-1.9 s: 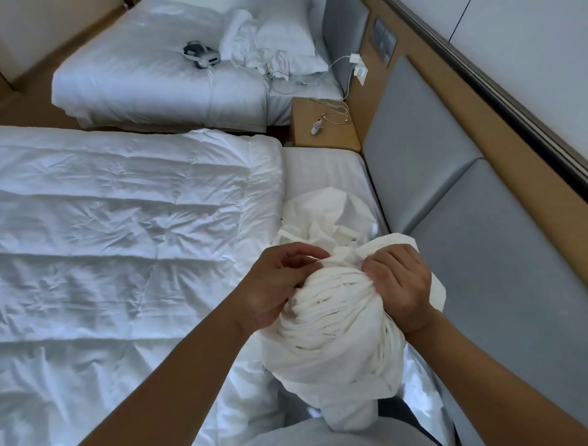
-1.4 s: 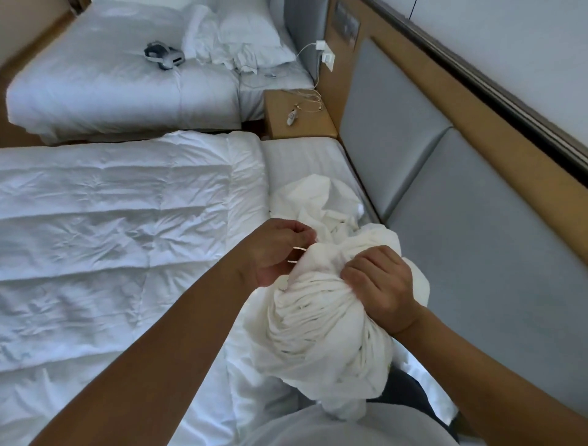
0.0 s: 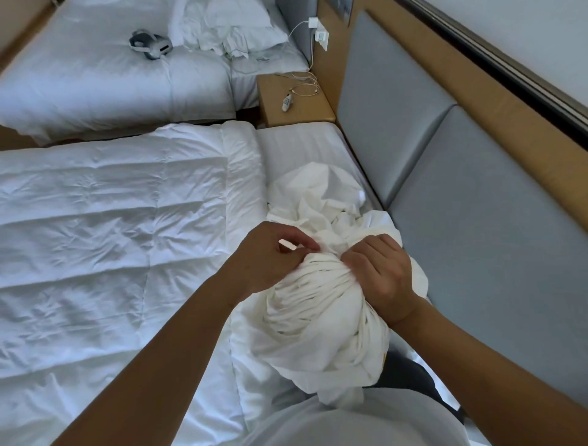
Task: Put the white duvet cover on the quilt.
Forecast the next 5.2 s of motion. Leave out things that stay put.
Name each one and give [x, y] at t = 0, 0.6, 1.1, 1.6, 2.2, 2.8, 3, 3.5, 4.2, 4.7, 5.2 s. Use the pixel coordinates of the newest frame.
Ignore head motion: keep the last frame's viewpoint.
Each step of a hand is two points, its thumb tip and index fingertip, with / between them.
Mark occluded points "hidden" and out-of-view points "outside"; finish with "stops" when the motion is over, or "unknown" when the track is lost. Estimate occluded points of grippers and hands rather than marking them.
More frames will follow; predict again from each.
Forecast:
left hand: [304, 251]/[319, 251] [303, 250]/[318, 238] [320, 249]/[323, 241] [308, 260]/[316, 252] [305, 271]/[327, 242] [295, 268]/[322, 257] [327, 255]/[320, 261] [298, 273]/[301, 287] [313, 242]/[299, 233] [310, 267]/[333, 257] [306, 258]/[343, 269]
right hand: [349, 241]/[348, 253] [345, 247]/[346, 258] [333, 253]/[335, 253] [335, 244]/[337, 247] [339, 254]/[340, 260] [338, 255]/[338, 257] [335, 256]/[339, 263] [336, 260]/[336, 269] [343, 255]/[344, 259] [346, 248]/[350, 258] [348, 246]/[352, 257]

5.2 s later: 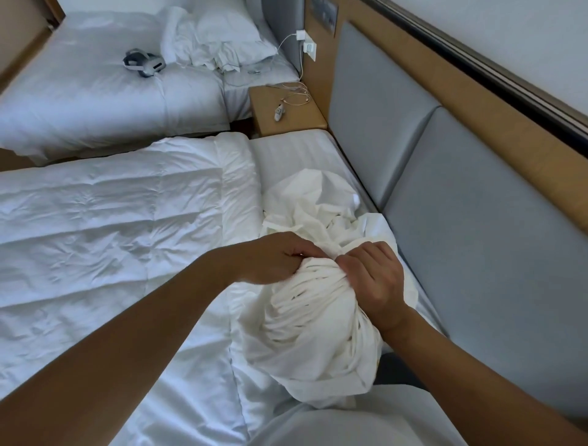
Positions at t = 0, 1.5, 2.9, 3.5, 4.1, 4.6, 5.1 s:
white duvet cover: [320, 287] [337, 324] [338, 370] [337, 374] [332, 326] [292, 323] [290, 309]
white quilt: [119, 271] [119, 271] [136, 378] [76, 362] [99, 303] [91, 302] [91, 303]
left hand: [298, 261]/[334, 269] [337, 340]/[332, 323] outside [247, 414]/[244, 396] [292, 337]/[276, 328] [267, 351]/[259, 342] [264, 392]/[266, 357]
right hand: [338, 247]/[342, 257] [349, 305]/[357, 309] [368, 415]/[366, 417] [343, 438]/[341, 437] [313, 375]/[310, 377] [281, 362]/[274, 352] [274, 354]/[273, 354]

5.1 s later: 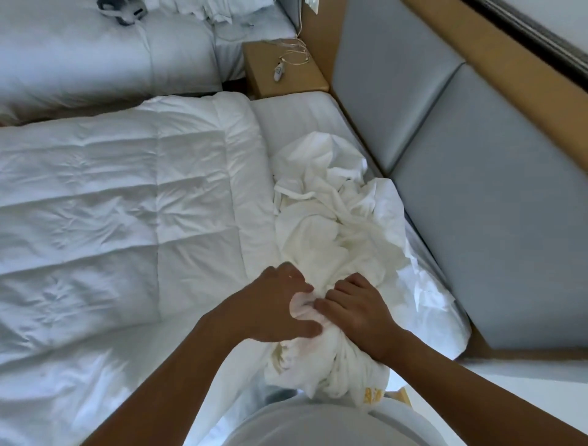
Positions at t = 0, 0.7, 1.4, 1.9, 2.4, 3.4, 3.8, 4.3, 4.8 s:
white duvet cover: [338, 257] [334, 248] [330, 250] [332, 247] [332, 248] [332, 251] stops
white quilt: [133, 257] [136, 255] [139, 245] [147, 240] [154, 237] [158, 241] [158, 244] [157, 245] [155, 248]
left hand: [326, 328]/[317, 301] [347, 331]/[324, 300] [298, 318]/[297, 292] [295, 314]/[304, 296] [298, 314]/[307, 300] [302, 316]/[305, 306] [305, 315]/[303, 308] [306, 317]/[309, 306] [335, 299]/[319, 290]
right hand: [322, 299]/[320, 299] [320, 296]/[318, 306] [308, 302]/[328, 320] [320, 291]/[323, 302] [316, 313]/[327, 303] [357, 302]/[348, 297] [350, 327]/[338, 319] [345, 333]/[356, 336] [337, 323]/[343, 325]

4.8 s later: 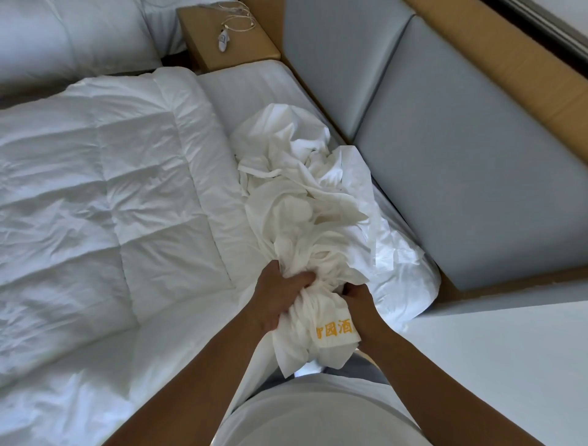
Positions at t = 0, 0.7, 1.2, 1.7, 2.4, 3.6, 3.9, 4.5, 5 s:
white duvet cover: [308, 228] [306, 231] [304, 231] [302, 232] [296, 227] [294, 222] [295, 223] [296, 235] [307, 243]
white quilt: [112, 248] [107, 251] [106, 247] [105, 245] [91, 247] [96, 241] [91, 243] [89, 264] [80, 332]
left hand: [317, 271]/[300, 264] [310, 281]/[312, 279] [305, 289]/[306, 274] [293, 280]/[301, 279] [267, 293]/[274, 294] [286, 270]/[284, 264] [278, 291]/[276, 289] [300, 328]/[291, 299] [280, 349]/[265, 330]
right hand: [322, 294]/[328, 294] [320, 298]/[314, 277] [307, 297]/[302, 282] [304, 289]/[296, 291] [305, 286]/[292, 284] [296, 275]/[286, 284] [303, 295]/[287, 280] [292, 283]/[287, 297] [304, 285]/[304, 292]

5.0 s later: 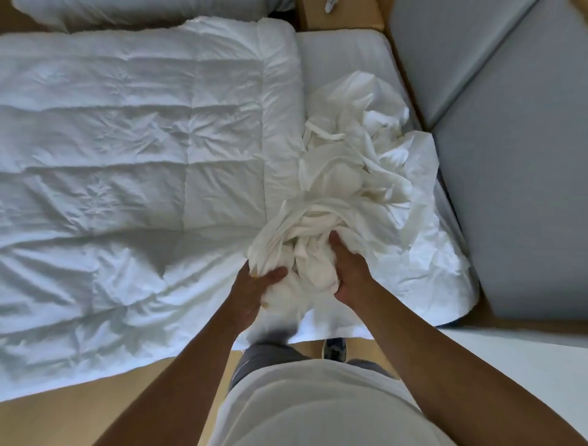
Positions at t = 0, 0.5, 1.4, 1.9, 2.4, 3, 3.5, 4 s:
white duvet cover: [345, 193] [324, 230] [283, 243] [320, 244] [327, 244] [307, 239] [311, 239] [318, 233]
white quilt: [142, 193] [106, 202] [89, 204] [136, 199] [142, 200] [131, 188] [139, 195] [150, 184]
left hand: [288, 272]/[281, 258] [174, 273]/[163, 286] [296, 312]/[283, 261] [192, 320]/[199, 293] [319, 299]/[300, 293] [270, 299]/[252, 296] [337, 271]/[330, 267] [325, 273]/[318, 274]
right hand: [328, 231]/[327, 243] [367, 250]/[364, 256] [339, 256]/[333, 254] [355, 260]/[355, 262] [344, 261]/[336, 274] [339, 263]/[337, 273] [366, 252]/[325, 261] [322, 271]/[310, 273]

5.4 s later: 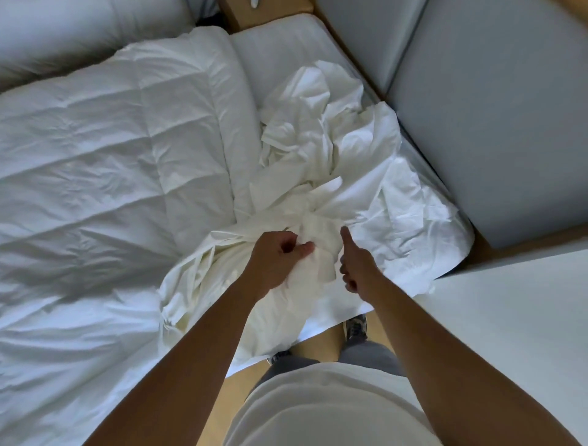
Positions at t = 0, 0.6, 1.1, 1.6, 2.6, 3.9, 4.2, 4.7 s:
white duvet cover: [308, 211] [310, 229] [315, 241] [286, 258] [231, 330] [209, 318] [190, 321] [201, 311]
white quilt: [119, 216] [132, 228] [132, 228] [132, 228] [23, 359] [9, 301] stops
left hand: [312, 245]/[289, 259] [307, 316]/[300, 285] [251, 338]/[243, 302] [200, 356]/[188, 346] [136, 415]/[121, 420] [113, 366]/[122, 352] [69, 386]/[75, 365] [136, 387]/[144, 373]
right hand: [326, 240]/[328, 263] [356, 276]/[348, 274] [375, 294]/[389, 286] [196, 383]/[215, 350] outside/[143, 439] [129, 434]/[121, 438] [139, 401]/[135, 403] [162, 428]/[155, 431]

